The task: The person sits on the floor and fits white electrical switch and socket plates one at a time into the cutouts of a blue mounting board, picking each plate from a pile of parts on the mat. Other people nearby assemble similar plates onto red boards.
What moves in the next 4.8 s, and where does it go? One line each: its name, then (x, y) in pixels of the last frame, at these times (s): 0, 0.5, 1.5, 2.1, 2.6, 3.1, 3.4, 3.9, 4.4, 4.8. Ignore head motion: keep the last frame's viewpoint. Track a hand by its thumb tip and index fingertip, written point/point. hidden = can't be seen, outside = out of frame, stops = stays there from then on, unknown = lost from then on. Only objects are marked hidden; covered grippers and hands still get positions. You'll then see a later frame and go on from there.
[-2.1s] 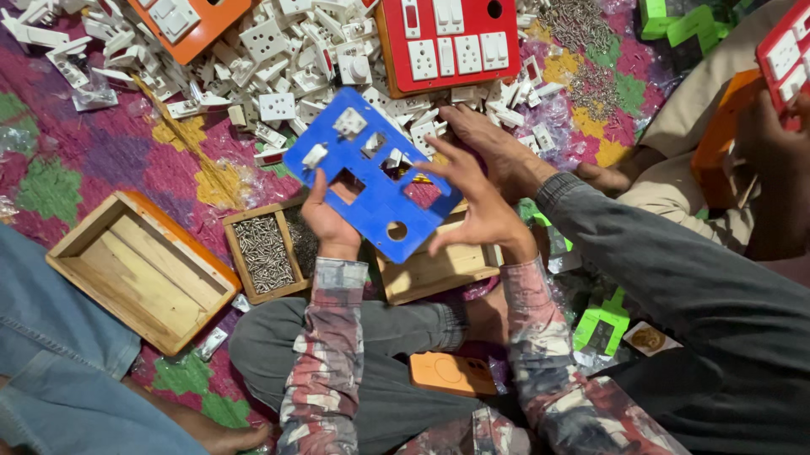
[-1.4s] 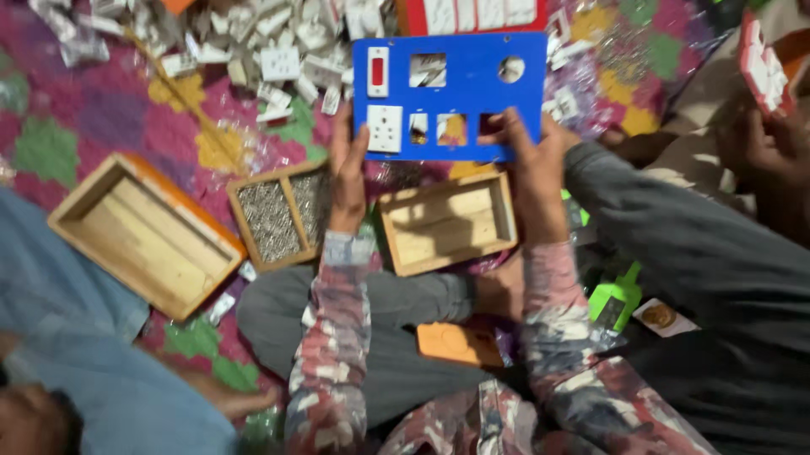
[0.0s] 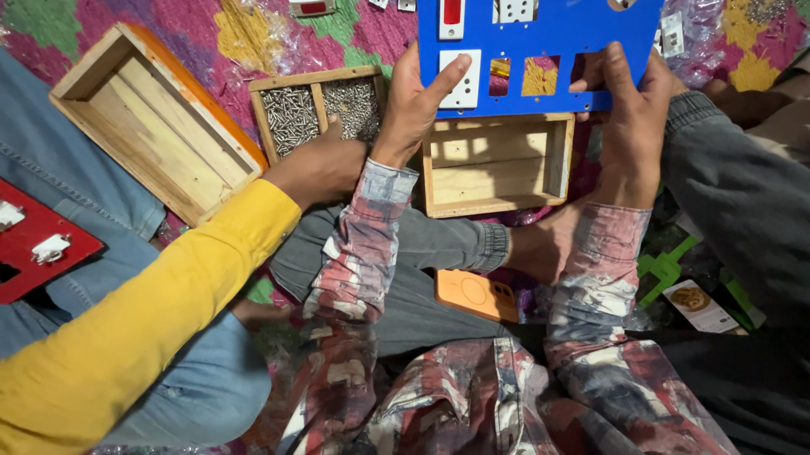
blue mounting board with white socket and indicator plates: (537, 38) (531, 34) (556, 69) (549, 75) (544, 77) (543, 78) (542, 76) (528, 41) (513, 25) (517, 27)
left hand: (464, 63)/(463, 38) (463, 63)/(460, 37) (306, 137)/(306, 129) (513, 81)/(509, 62) (502, 86)/(499, 70) (500, 88)/(497, 73) (498, 87)/(496, 71) (482, 65)/(478, 47) (464, 54)/(457, 35) (469, 57)/(463, 39)
right hand: (616, 45)/(604, 58) (605, 50)/(597, 50) (359, 123)/(343, 97) (322, 117)/(314, 105) (310, 121)/(308, 114) (303, 113)/(301, 99) (320, 108)/(314, 93) (547, 56)/(548, 44) (480, 99)/(485, 94) (473, 103)/(479, 95)

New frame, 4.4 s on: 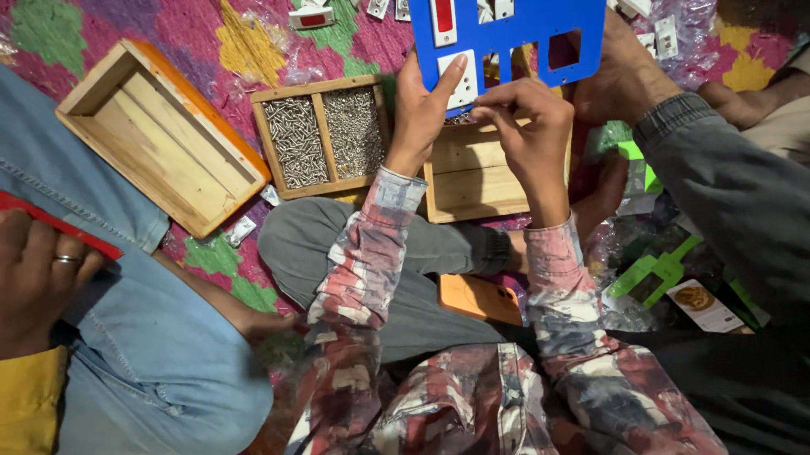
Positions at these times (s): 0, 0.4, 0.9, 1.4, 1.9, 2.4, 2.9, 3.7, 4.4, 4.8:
blue mounting board with white socket and indicator plates: (509, 32) (513, 34) (516, 35) (495, 27) (515, 34) (515, 121) (490, 135) (508, 128) (532, 105) (533, 105)
left hand: (461, 61)/(454, 43) (466, 63)/(460, 46) (471, 67)/(464, 48) (446, 58)/(440, 44) (442, 65)/(452, 38) (455, 116)/(471, 80) (428, 109)/(490, 87) (453, 98)/(481, 86) (411, 103)/(437, 72) (414, 102)/(438, 74)
right hand: (478, 104)/(483, 100) (472, 109)/(477, 101) (470, 108)/(474, 102) (454, 109)/(463, 102) (485, 91)/(482, 90) (582, 66)/(569, 55) (535, 79)/(537, 75) (538, 77)/(556, 80) (524, 96)/outside (491, 94)/outside

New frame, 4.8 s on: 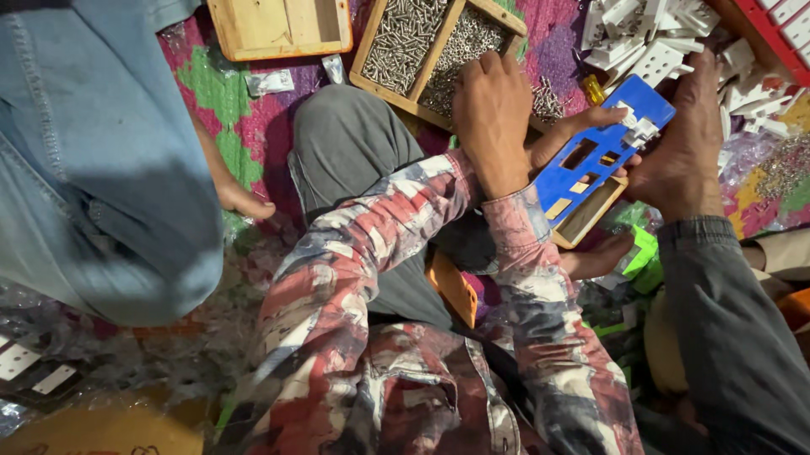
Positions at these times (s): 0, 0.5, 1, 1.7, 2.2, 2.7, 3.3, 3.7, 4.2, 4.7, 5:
blue mounting board with white socket and indicator plates: (595, 155) (547, 155) (547, 138) (514, 137) (523, 137) (558, 146) (527, 138) (527, 137) (517, 136) stops
left hand: (503, 82)/(533, 72) (538, 99)/(560, 107) (421, 127)/(428, 105) (362, 93)/(364, 83) (374, 70)/(384, 57) (504, 82)/(528, 83) (519, 46)/(564, 59) (519, 46)/(563, 61) (514, 42)/(556, 54) (509, 40)/(551, 49) (506, 36)/(549, 42)
right hand: (602, 126)/(712, 44) (670, 106)/(687, 112) (611, 140)/(623, 134) (615, 135)/(629, 127) (613, 128)/(625, 120) (616, 128)/(628, 120) (619, 129)/(631, 119) (622, 127)/(633, 117) (626, 127)/(638, 118) stops

